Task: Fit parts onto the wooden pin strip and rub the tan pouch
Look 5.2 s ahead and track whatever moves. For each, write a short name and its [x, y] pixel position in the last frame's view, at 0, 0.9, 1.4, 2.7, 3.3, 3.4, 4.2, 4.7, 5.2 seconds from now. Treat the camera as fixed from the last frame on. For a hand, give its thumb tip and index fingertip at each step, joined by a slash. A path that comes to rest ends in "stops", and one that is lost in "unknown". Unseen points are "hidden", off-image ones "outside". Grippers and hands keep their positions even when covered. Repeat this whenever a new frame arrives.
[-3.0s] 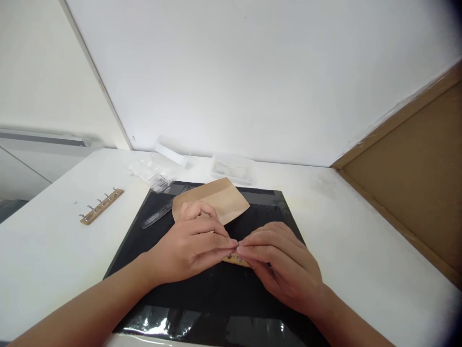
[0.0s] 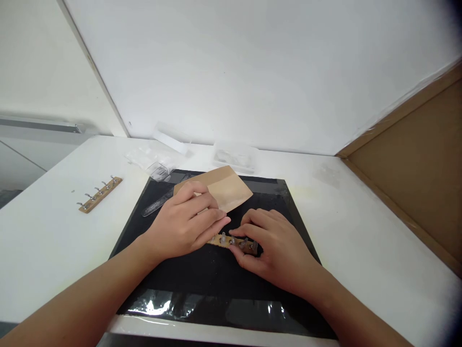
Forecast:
left hand: [224, 219]/[222, 219] [222, 215]/[220, 219] [222, 215]/[218, 217] [222, 216]/[220, 218] [221, 216]/[220, 218] [221, 216]/[220, 218] [222, 216]/[222, 219] [225, 226]/[224, 225] [228, 248]/[235, 244]

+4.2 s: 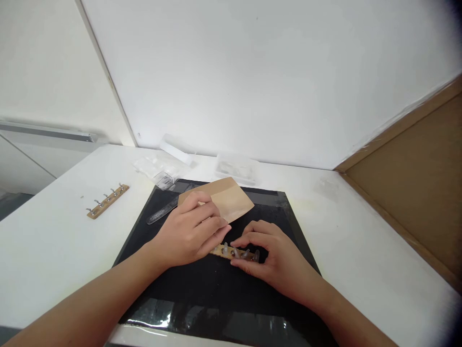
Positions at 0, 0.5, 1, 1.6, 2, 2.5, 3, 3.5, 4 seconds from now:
wooden pin strip with nail tips: [234, 253] [236, 253] [238, 252] [240, 255] [241, 254] [239, 253] [239, 258] [238, 263] [250, 254]
left hand: [226, 226]/[225, 229] [228, 236]/[228, 234] [230, 257]/[238, 254] [232, 258]/[234, 258] [234, 256]/[235, 254] [232, 246]/[234, 245] [216, 224]/[223, 226] [218, 253]/[228, 228] [197, 311]/[215, 227]
right hand: [235, 260]/[233, 247] [233, 259]/[234, 249] [233, 255]/[237, 254] [236, 261]/[239, 242] [240, 262]/[241, 241] [248, 261]/[246, 235] [267, 262]/[266, 241] [251, 269]/[255, 250] [261, 258]/[270, 261]

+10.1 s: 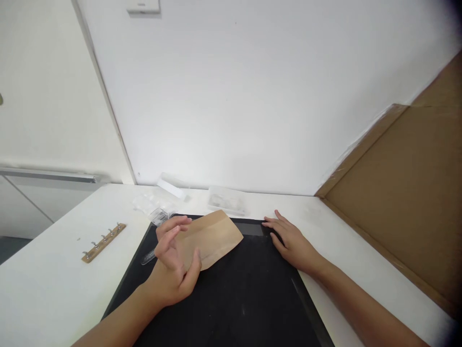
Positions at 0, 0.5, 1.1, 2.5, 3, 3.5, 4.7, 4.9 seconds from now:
wooden pin strip with metal pins: [104, 243] [104, 243] [104, 243] hidden [108, 242] [215, 290] [246, 284] [244, 284]
left hand: [195, 250]/[181, 228] [189, 239]/[187, 219] unknown

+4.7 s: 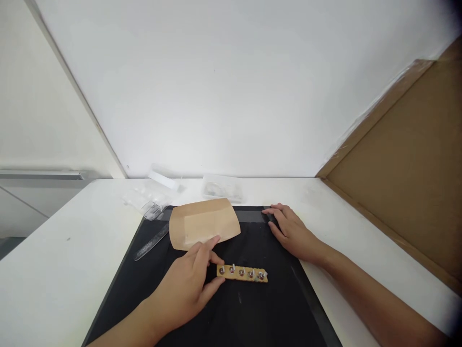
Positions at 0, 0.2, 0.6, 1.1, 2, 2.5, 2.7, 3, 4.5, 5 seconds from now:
wooden pin strip with metal pins: [242, 274] [240, 273] [234, 276] stops
tan paper tray: [204, 224] [204, 224] [204, 223] [204, 220] [212, 229] stops
left hand: [220, 277]/[222, 239] [218, 277]/[223, 241] [213, 283]/[226, 253] [215, 286]/[218, 255] [203, 258]/[203, 253] [200, 237]/[198, 226] [183, 222]/[182, 220] [172, 233]/[178, 235] [159, 216]/[145, 199] [169, 225]/[172, 217]
right hand: [270, 222]/[264, 213] [269, 222]/[264, 213] [269, 221]/[264, 213] [269, 222]/[264, 213] [282, 212]/[284, 204] [294, 209]/[296, 202] [296, 209]/[296, 204] [285, 208]/[284, 205] [291, 215]/[295, 218] [280, 210]/[287, 213]

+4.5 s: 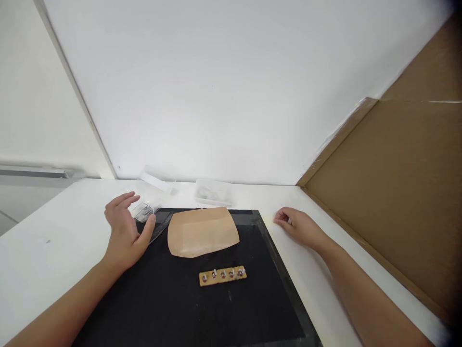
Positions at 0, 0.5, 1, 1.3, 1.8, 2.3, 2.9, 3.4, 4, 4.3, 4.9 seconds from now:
left hand: [153, 216]/[141, 198] [163, 225]/[166, 217] [167, 223]/[169, 226] [167, 225]/[171, 227] [166, 226]/[174, 216] [167, 227]/[174, 214] [166, 228]/[175, 216] [166, 229]/[174, 218] stops
right hand: [275, 218]/[278, 221] [266, 213]/[271, 216] [257, 218]/[260, 218] [256, 220]/[262, 223] [253, 253]/[230, 255] [249, 262]/[227, 270] [248, 264]/[228, 269] [247, 266]/[226, 274] [239, 269]/[216, 268] [237, 272]/[215, 273] [234, 272]/[216, 268]

